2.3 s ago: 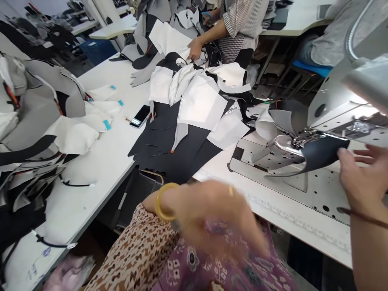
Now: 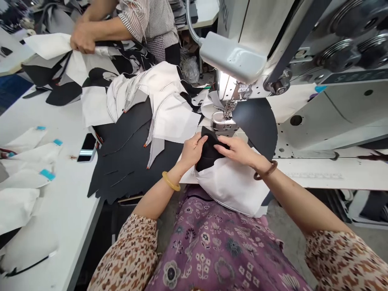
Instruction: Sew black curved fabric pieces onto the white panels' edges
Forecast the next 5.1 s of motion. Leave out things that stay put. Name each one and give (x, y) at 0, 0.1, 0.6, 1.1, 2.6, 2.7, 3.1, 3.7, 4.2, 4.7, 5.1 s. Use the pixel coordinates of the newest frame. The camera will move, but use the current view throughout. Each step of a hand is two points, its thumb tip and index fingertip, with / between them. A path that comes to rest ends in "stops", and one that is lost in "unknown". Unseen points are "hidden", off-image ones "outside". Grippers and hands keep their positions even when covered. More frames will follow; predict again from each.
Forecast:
black curved fabric piece: (258, 123) (258, 123) (258, 123) (252, 106) hidden hidden (251, 107) (251, 107) (251, 107) hidden hidden
white panel with black and grey sections: (229, 178) (229, 175) (230, 162) (238, 162) (247, 156) (247, 157) (253, 157) (263, 138) (264, 140) (266, 137) (264, 135)
left hand: (206, 135)/(207, 140) (208, 127)/(212, 126) (219, 124)/(221, 122) (220, 133)/(227, 125) (223, 129)/(234, 122) (224, 128)/(233, 120) (225, 130)/(233, 119) (227, 134)/(228, 133) (226, 133)/(228, 132) (228, 133)/(229, 135) (222, 129)/(229, 131)
right hand: (215, 147)/(223, 148) (218, 138)/(228, 141) (226, 123)/(233, 131) (242, 113)/(243, 123) unknown

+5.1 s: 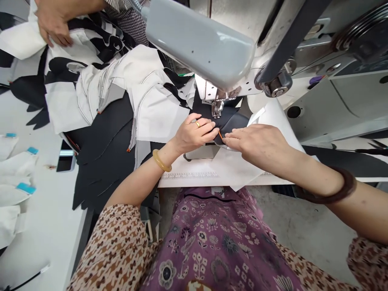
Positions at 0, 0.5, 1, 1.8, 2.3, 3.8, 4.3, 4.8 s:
white panel with black and grey sections: (258, 133) (249, 148) (246, 146) (248, 143) (249, 146) (251, 158) (276, 157) (285, 154)
left hand: (210, 131)/(217, 132) (225, 134)/(215, 127) (220, 123)/(212, 125) (213, 127)/(214, 126) (220, 121)/(215, 124) (219, 129)/(216, 129) (220, 127)/(216, 126) (214, 130)/(220, 130)
right hand: (246, 140)/(233, 146) (248, 135)/(240, 140) (248, 127)/(239, 129) (239, 129)/(234, 137) (243, 121)/(235, 122) (248, 151)/(241, 150) (248, 145)/(243, 145) (241, 147)/(235, 155)

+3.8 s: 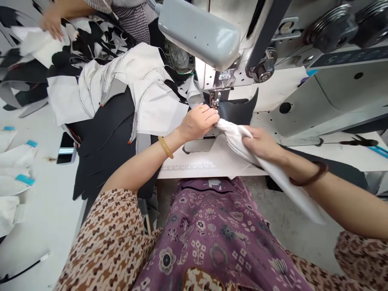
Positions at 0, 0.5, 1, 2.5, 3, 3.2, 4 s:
white panel with black and grey sections: (246, 145) (266, 142) (274, 139) (267, 136) (268, 133) (268, 141) (288, 131)
left hand: (216, 119)/(213, 120) (217, 117)/(214, 117) (212, 120)/(218, 120) (214, 117)/(214, 118) (209, 115)/(214, 115) (211, 118)/(210, 120) (222, 114)/(213, 116)
right hand: (242, 139)/(236, 139) (242, 131)/(238, 132) (236, 135)/(231, 142) (221, 129)/(220, 136) (227, 126)/(225, 132) (228, 130)/(225, 134) (250, 121)/(242, 118)

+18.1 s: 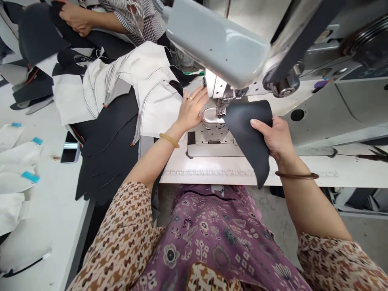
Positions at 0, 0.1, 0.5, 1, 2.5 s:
black curved fabric piece: (250, 133) (251, 133) (255, 130) (245, 118) (245, 118)
white panel with black and grey sections: (159, 112) (159, 112) (159, 112) (154, 112) (225, 169)
left hand: (208, 105)/(207, 98) (210, 103)/(209, 98) (205, 105)/(209, 110) (180, 122)/(183, 121) (170, 159)/(172, 150)
right hand: (251, 122)/(252, 119) (251, 121)/(252, 118) (251, 118)/(256, 115) (267, 128)/(277, 122) unknown

